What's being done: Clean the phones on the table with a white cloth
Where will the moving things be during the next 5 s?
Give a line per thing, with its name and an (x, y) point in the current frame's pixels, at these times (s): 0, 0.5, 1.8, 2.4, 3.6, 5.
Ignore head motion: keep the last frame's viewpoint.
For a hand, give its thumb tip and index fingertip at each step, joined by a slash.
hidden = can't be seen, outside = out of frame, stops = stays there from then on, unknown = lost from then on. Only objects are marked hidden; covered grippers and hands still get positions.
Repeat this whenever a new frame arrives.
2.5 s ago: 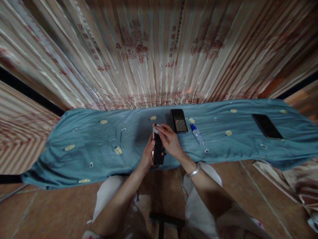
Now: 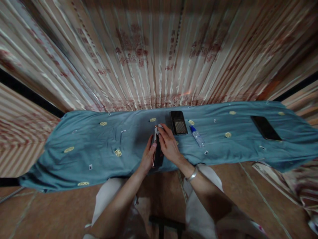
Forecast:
phone with brown checkered case: (155, 147) (151, 145) (150, 145) (142, 137) (135, 139) (155, 148)
small white cloth: (157, 130) (154, 133) (151, 132) (144, 146) (149, 149) (155, 135)
left hand: (156, 142)/(154, 134) (151, 141)/(147, 133) (147, 138)/(151, 132) (136, 137)/(146, 136) (127, 135)/(138, 129) (151, 142)/(150, 133)
right hand: (160, 136)/(155, 127) (156, 147)/(146, 137) (153, 144)/(147, 132) (146, 159)/(136, 152) (148, 152)/(145, 142) (158, 141)/(151, 131)

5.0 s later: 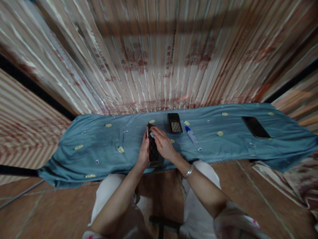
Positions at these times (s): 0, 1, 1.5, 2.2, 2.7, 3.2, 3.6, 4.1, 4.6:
small white cloth: (153, 132) (156, 133) (157, 132) (152, 134) (156, 131) (159, 130) (160, 127) (157, 130) (155, 131)
left hand: (149, 138)/(149, 131) (151, 139)/(148, 132) (156, 141)/(153, 133) (152, 139)/(149, 132) (160, 146)/(153, 135) (156, 144)/(152, 134) (154, 141)/(149, 133) (147, 136)/(146, 130) (145, 135)/(147, 132)
right hand: (155, 137)/(149, 129) (160, 135)/(153, 130) (160, 133)/(153, 127) (155, 142)/(145, 135) (162, 132)/(154, 125) (159, 128)/(156, 124) (160, 125)/(157, 125) (154, 130)/(151, 130) (152, 131)/(149, 130)

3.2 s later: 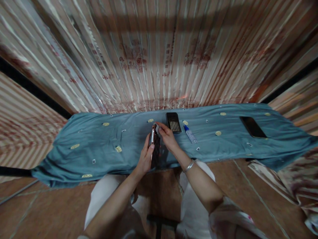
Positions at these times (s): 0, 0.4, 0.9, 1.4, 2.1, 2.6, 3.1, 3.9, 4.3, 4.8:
phone with brown checkered case: (155, 144) (154, 145) (150, 141) (149, 139) (144, 137) (147, 137) (148, 140) (141, 138) stops
small white cloth: (158, 129) (159, 126) (155, 130) (153, 131) (152, 137) (154, 135) (157, 139) (150, 147) (146, 149) (147, 149)
left hand: (154, 143)/(151, 134) (153, 141)/(148, 132) (145, 136)/(144, 130) (144, 135)/(145, 131) (137, 133)/(144, 134) (140, 133)/(145, 134) (142, 136)/(149, 132) (134, 136)/(143, 131) (135, 137)/(143, 134) (139, 135)/(139, 132)
right hand: (158, 128)/(154, 123) (158, 124)/(155, 124) (152, 129)/(149, 130) (151, 131)/(148, 129) (150, 138)/(148, 140) (152, 134)/(148, 134) (155, 137)/(152, 143) (153, 148)/(146, 142) (148, 150)/(142, 144) (146, 151)/(142, 143)

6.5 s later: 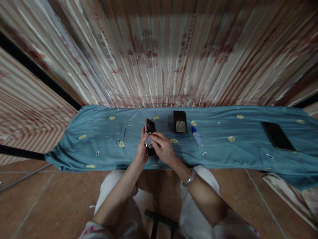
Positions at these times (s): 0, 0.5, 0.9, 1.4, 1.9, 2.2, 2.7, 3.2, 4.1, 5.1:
phone with brown checkered case: (151, 136) (149, 136) (150, 134) (157, 140) (160, 142) (160, 144) (162, 145) (160, 145) (158, 146) (157, 149)
small white cloth: (149, 141) (155, 140) (149, 143) (159, 132) (160, 133) (160, 133) (163, 133) (165, 132) (164, 138) (161, 133)
left hand: (148, 132)/(145, 126) (144, 131)/(144, 125) (146, 131)/(151, 127) (154, 134)/(152, 127) (158, 136)/(156, 127) (160, 136)/(158, 127) (163, 138)/(161, 129) (159, 139)/(157, 130) (158, 141)/(155, 131) (159, 145)/(152, 135)
right hand: (153, 141)/(146, 136) (158, 140)/(151, 136) (150, 147)/(145, 141) (161, 134)/(156, 127) (162, 135)/(156, 128) (163, 134)/(158, 126) (166, 132)/(161, 126) (167, 132)/(161, 127) (166, 136)/(160, 133) (164, 134)/(157, 129)

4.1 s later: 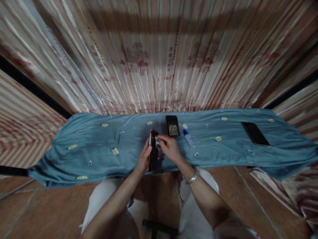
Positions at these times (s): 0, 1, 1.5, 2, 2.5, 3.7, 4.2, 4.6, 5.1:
phone with brown checkered case: (153, 151) (153, 153) (149, 152) (150, 155) (145, 155) (137, 148) (134, 151) (130, 150) (134, 145)
small white cloth: (158, 143) (155, 138) (148, 144) (156, 142) (153, 137) (143, 144) (141, 150) (142, 165) (149, 162)
left hand: (152, 145)/(150, 136) (154, 149)/(147, 140) (150, 152)/(143, 140) (150, 154)/(144, 141) (142, 150)/(140, 139) (131, 141)/(135, 136) (129, 141)/(136, 140) (125, 140)/(131, 139) (127, 137)/(132, 136)
right hand: (160, 140)/(154, 138) (158, 139)/(151, 134) (152, 151)/(143, 145) (157, 138)/(151, 134) (151, 135)/(148, 135) (141, 140)/(139, 141) (138, 147)/(138, 150) (137, 160)/(137, 163) (149, 161)/(147, 167)

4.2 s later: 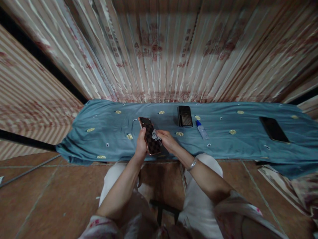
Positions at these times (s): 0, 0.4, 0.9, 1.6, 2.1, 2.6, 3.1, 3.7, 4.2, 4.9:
phone with brown checkered case: (150, 136) (145, 134) (148, 131) (159, 131) (160, 132) (166, 118) (158, 119) (158, 123) (163, 128) (167, 134)
small white cloth: (156, 135) (157, 149) (164, 147) (167, 140) (165, 139) (173, 132) (168, 137) (169, 143) (173, 131) (165, 131)
left hand: (145, 126)/(151, 126) (140, 125)/(145, 124) (142, 123)/(146, 122) (153, 123)/(160, 124) (156, 126)/(162, 126) (158, 120)/(151, 116) (151, 117)/(159, 116) (149, 118)/(162, 120) (155, 122)/(168, 123) (161, 129)/(171, 130)
right hand: (153, 132)/(152, 136) (152, 144)/(152, 147) (165, 145)/(162, 151) (169, 146)/(165, 135) (166, 146)/(161, 137) (175, 127)/(172, 126) (170, 130)/(169, 133) (166, 138)/(168, 143) (176, 129)/(173, 125) (169, 134)/(162, 128)

